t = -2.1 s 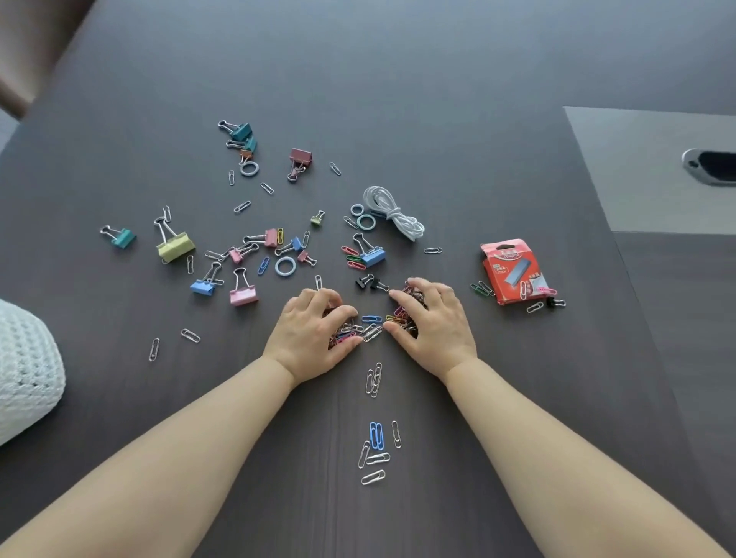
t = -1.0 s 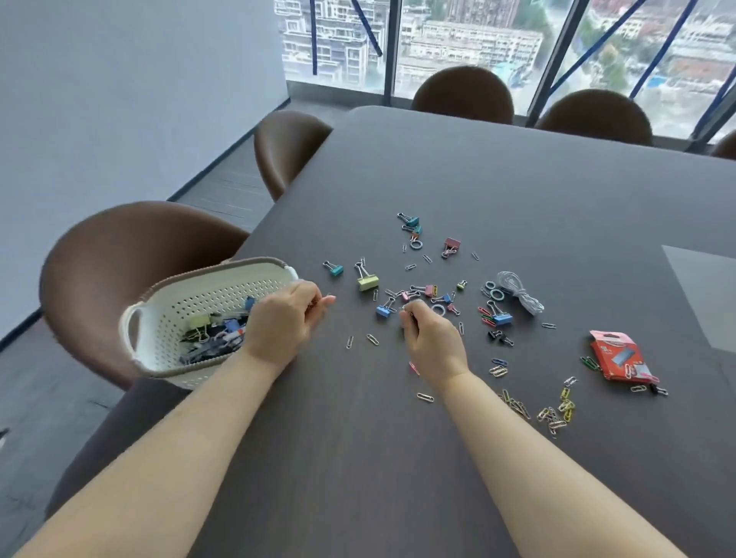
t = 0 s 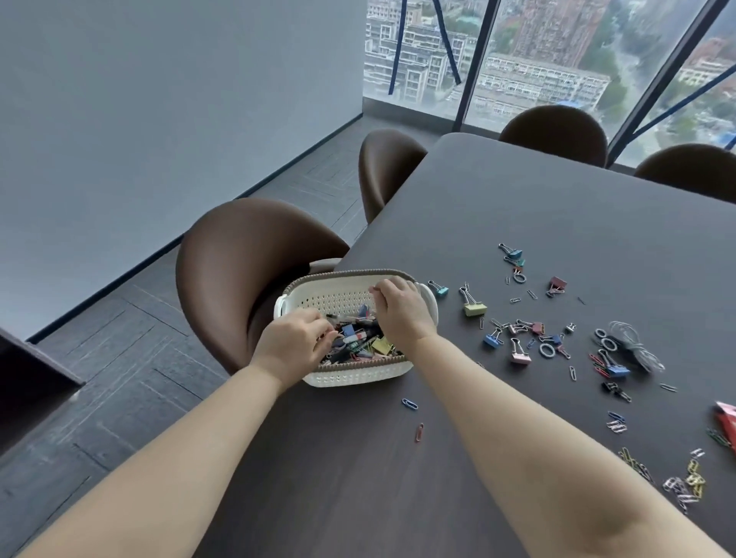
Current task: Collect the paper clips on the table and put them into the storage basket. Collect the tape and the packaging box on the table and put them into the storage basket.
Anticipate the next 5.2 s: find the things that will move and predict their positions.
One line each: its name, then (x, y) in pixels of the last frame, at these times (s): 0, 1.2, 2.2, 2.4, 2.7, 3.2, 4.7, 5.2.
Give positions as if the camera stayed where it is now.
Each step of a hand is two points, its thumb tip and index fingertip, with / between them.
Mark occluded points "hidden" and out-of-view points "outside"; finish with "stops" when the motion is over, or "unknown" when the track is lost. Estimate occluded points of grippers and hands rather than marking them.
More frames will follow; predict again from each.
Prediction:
red packaging box: (728, 423) (728, 423) (728, 423) (728, 423) (734, 428) (709, 427) (372, 333) (372, 333)
coiled white cable: (636, 346) (636, 346) (636, 346) (636, 346) (636, 346) (632, 364) hidden hidden
left hand: (334, 331)/(326, 341) (501, 465)/(474, 411) (623, 441)/(607, 392) (651, 423)/(629, 379) (670, 399)/(641, 376) (620, 364)/(633, 359) (343, 348)/(342, 327) (504, 449)/(491, 388)
right hand: (376, 288)/(372, 290) (575, 482)/(601, 452) (679, 455)/(690, 436) (715, 457)/outside (725, 445)/outside (721, 441)/(735, 444) (400, 339)/(410, 319) (588, 471)/(632, 451)

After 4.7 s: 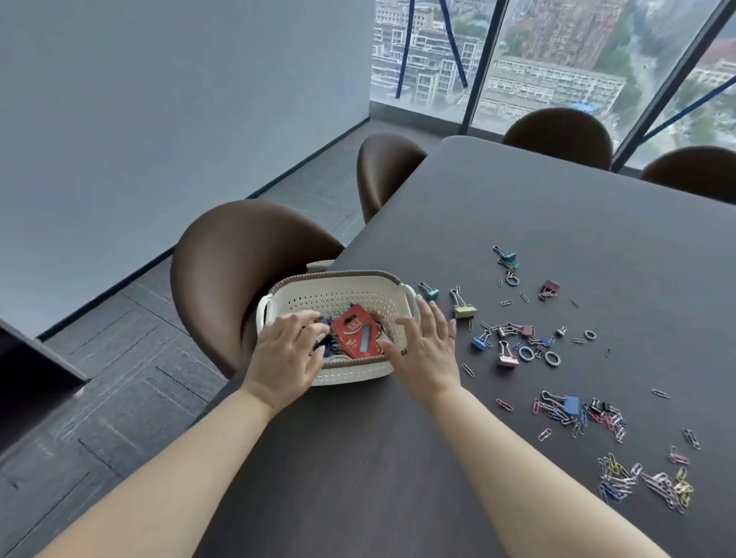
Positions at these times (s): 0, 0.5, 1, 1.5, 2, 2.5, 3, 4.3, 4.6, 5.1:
large yellow binder clip: (463, 311) (463, 311) (463, 311) (463, 311) (471, 303) hidden hidden hidden hidden (300, 342)
blue binder clip: (569, 405) (569, 405) (569, 405) (569, 405) (520, 347) (519, 367) (536, 404) hidden hidden hidden
light blue binder clip: (480, 343) (480, 343) (480, 343) (482, 346) (484, 349) (487, 352) hidden hidden hidden (450, 407)
pink binder clip: (507, 360) (507, 360) (507, 360) (507, 360) (498, 337) stops
pale green tape ring: (552, 359) (552, 359) (552, 359) (552, 359) (533, 365) (535, 387) (537, 411) (545, 399) stops
small blue tape ring: (590, 335) (590, 335) (590, 335) (590, 335) (572, 331) hidden hidden (582, 441) stops
left hand: (322, 347)/(323, 326) (486, 452)/(476, 390) (489, 417)/(476, 367) (522, 367)/(501, 307) (510, 345)/(495, 320) (500, 349)/(479, 346) (490, 394)/(469, 395) (325, 337)/(322, 336) (334, 345)/(328, 344) (423, 443)/(418, 401)
right hand: (381, 339)/(393, 320) (572, 477)/(618, 458) (575, 460)/(631, 443) (551, 391)/(595, 355) (532, 350)/(539, 324) (514, 368)/(532, 356) (540, 401)/(559, 393) (381, 314)/(372, 316) (369, 315)/(370, 291) (472, 406)/(484, 370)

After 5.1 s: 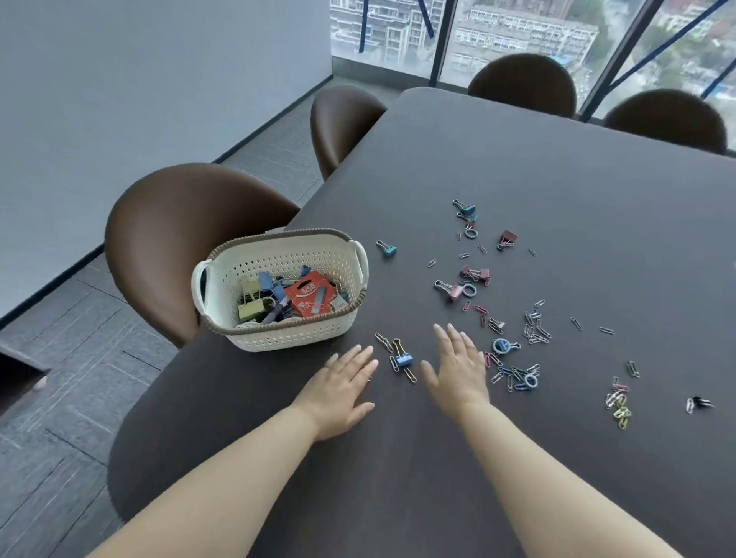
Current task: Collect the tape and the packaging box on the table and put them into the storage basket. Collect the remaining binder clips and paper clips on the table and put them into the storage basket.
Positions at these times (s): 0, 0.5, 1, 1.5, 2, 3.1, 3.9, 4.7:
light blue binder clip: (404, 360) (445, 353) (481, 347) (512, 341) (514, 464) stops
teal binder clip: (389, 250) (389, 250) (389, 250) (389, 250) (389, 250) (389, 250) (399, 250) (437, 319)
large teal binder clip: (468, 209) (468, 209) (468, 209) (468, 209) (468, 209) (467, 252) (459, 305) (503, 393)
small teal binder clip: (474, 220) (474, 220) (474, 220) (474, 220) (474, 220) (470, 264) (467, 322) (486, 405)
pale blue tape ring: (470, 232) (470, 232) (470, 232) (470, 232) (470, 232) (470, 232) (482, 260) (530, 365)
pale green tape ring: (501, 345) (501, 345) (501, 345) (518, 332) (524, 332) (524, 332) (524, 332) (533, 434)
pile of assorted paper clips: (619, 404) (619, 404) (619, 404) (619, 404) (619, 404) (619, 404) (619, 404) (527, 426)
left hand: (376, 397)/(374, 357) (458, 383)/(442, 328) (538, 376)/(525, 319) (539, 346)/(521, 313) (507, 290)/(477, 271) (473, 261)/(478, 247) (429, 268)/(410, 246) (507, 414)/(494, 391)
right hand: (426, 358)/(438, 322) (520, 430)/(563, 402) (608, 425)/(690, 417) (568, 360)/(599, 339) (548, 312)/(571, 297) (499, 270)/(494, 254) (468, 275)/(477, 253) (536, 390)/(511, 359)

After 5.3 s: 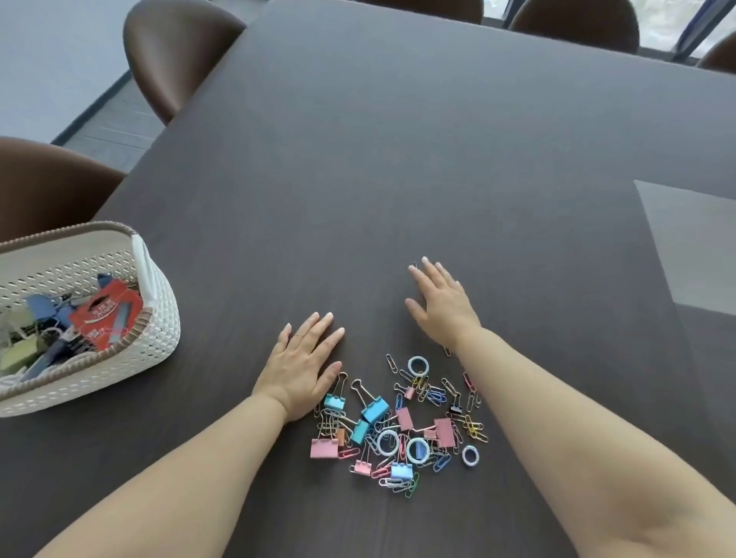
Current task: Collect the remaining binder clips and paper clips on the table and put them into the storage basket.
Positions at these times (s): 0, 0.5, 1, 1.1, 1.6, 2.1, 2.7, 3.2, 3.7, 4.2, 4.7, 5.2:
light blue binder clip: (401, 471) (401, 471) (401, 471) (401, 471) (401, 471) (384, 455) (392, 444) (389, 448) (221, 341) (60, 288) hidden hidden
pink binder clip: (324, 448) (324, 448) (324, 448) (324, 448) (309, 497) (307, 494) (304, 490) (281, 485) (26, 355) outside hidden hidden
dark pink binder clip: (444, 433) (444, 433) (444, 433) (444, 433) (432, 463) hidden hidden hidden hidden hidden hidden hidden
large teal binder clip: (375, 410) (375, 410) (375, 410) (375, 410) (351, 442) (337, 439) (286, 450) (263, 444) hidden hidden hidden hidden
small teal binder clip: (360, 431) (360, 431) (360, 431) (360, 431) (343, 465) (341, 461) (328, 474) (322, 467) (322, 467) hidden hidden hidden
small orange binder clip: (340, 436) (340, 436) (333, 456) (331, 460) (324, 481) hidden hidden hidden (288, 486) stops
salmon binder clip: (405, 419) (405, 419) (405, 419) (405, 419) (405, 419) (393, 416) (389, 421) stops
pale blue tape ring: (417, 366) (412, 375) (416, 427) (416, 427) (416, 427) hidden hidden hidden hidden hidden hidden hidden
pile of assorted paper clips: (425, 437) (425, 437) (425, 437) (425, 437) (398, 496) (377, 502) outside stops
left hand: (339, 362)/(342, 321) (337, 364)/(340, 324) (377, 411)/(384, 355) (396, 426)/(399, 359) (338, 540)/(355, 427) (353, 474)/(343, 430) (327, 511)/(306, 466) (309, 497)/(286, 471) (59, 352)/(34, 327) outside outside outside
right hand: (410, 296)/(412, 265) (400, 387)/(406, 341) (445, 366)/(456, 332) (429, 371)/(441, 334) (407, 534)/(430, 443) (376, 474)/(390, 435) (378, 483)/(398, 462) (372, 475)/(384, 453) (169, 375)/(188, 356) outside/(10, 280) outside (93, 348)/(102, 289)

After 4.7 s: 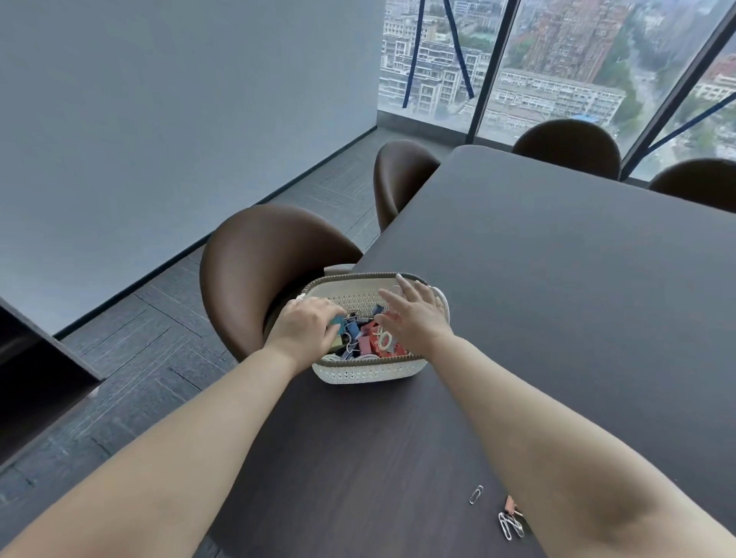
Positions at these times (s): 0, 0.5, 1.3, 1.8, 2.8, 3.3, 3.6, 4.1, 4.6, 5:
pile of assorted paper clips: outside outside outside (679, 524) (640, 502) (633, 512) (625, 504) (504, 415) (396, 335) hidden
left hand: (335, 326)/(340, 314) (386, 356)/(387, 340) outside/(566, 480) (550, 504)/(528, 473) (565, 484)/(540, 478) (561, 477)/(537, 477) (564, 482)/(538, 485) (470, 353)/(442, 360) (365, 299)/(366, 298) (394, 327)/(398, 293)
right hand: (377, 312)/(378, 288) (441, 346)/(447, 313) outside/(664, 534) (578, 494)/(614, 450) (588, 493)/(602, 475) (594, 495)/(608, 498) (602, 488)/(617, 505) (513, 379)/(532, 396) (400, 294)/(400, 287) (439, 332)/(455, 291)

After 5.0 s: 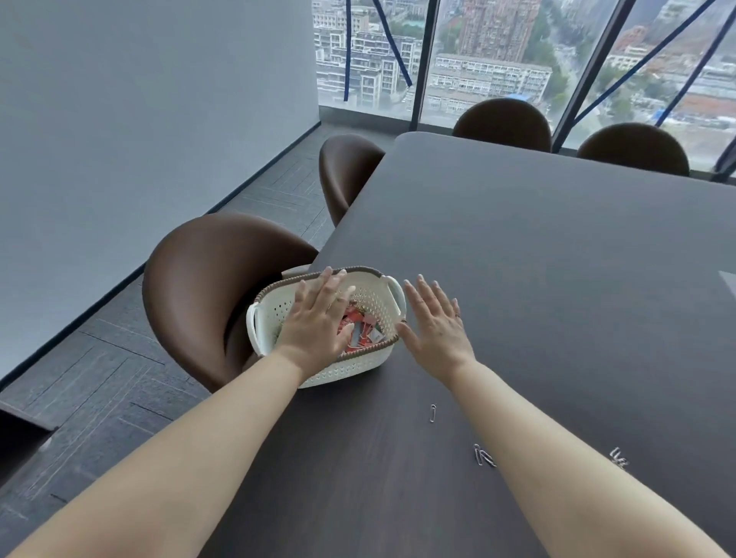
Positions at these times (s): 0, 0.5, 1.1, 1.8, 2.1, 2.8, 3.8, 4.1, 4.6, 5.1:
small bunch of paper clips: (560, 435) (560, 435) (575, 451) (569, 452) (565, 448) (566, 401) (347, 322) hidden hidden hidden
left hand: (352, 322)/(351, 287) (504, 455)/(469, 391) (570, 458)/(552, 406) (547, 444)/(545, 422) (549, 440)/(529, 442) (529, 389)/(491, 406) (316, 288)/(316, 291) (328, 306)/(325, 304) (484, 449)/(453, 390) (529, 470)/(502, 433)
right hand: (397, 319)/(407, 277) (595, 460)/(618, 428) (573, 464)/(579, 408) (564, 450)/(574, 425) (561, 449)/(569, 445) (565, 404)/(584, 420) (340, 297)/(345, 289) (362, 288)/(365, 262) (530, 412)/(539, 380) (573, 454)/(597, 420)

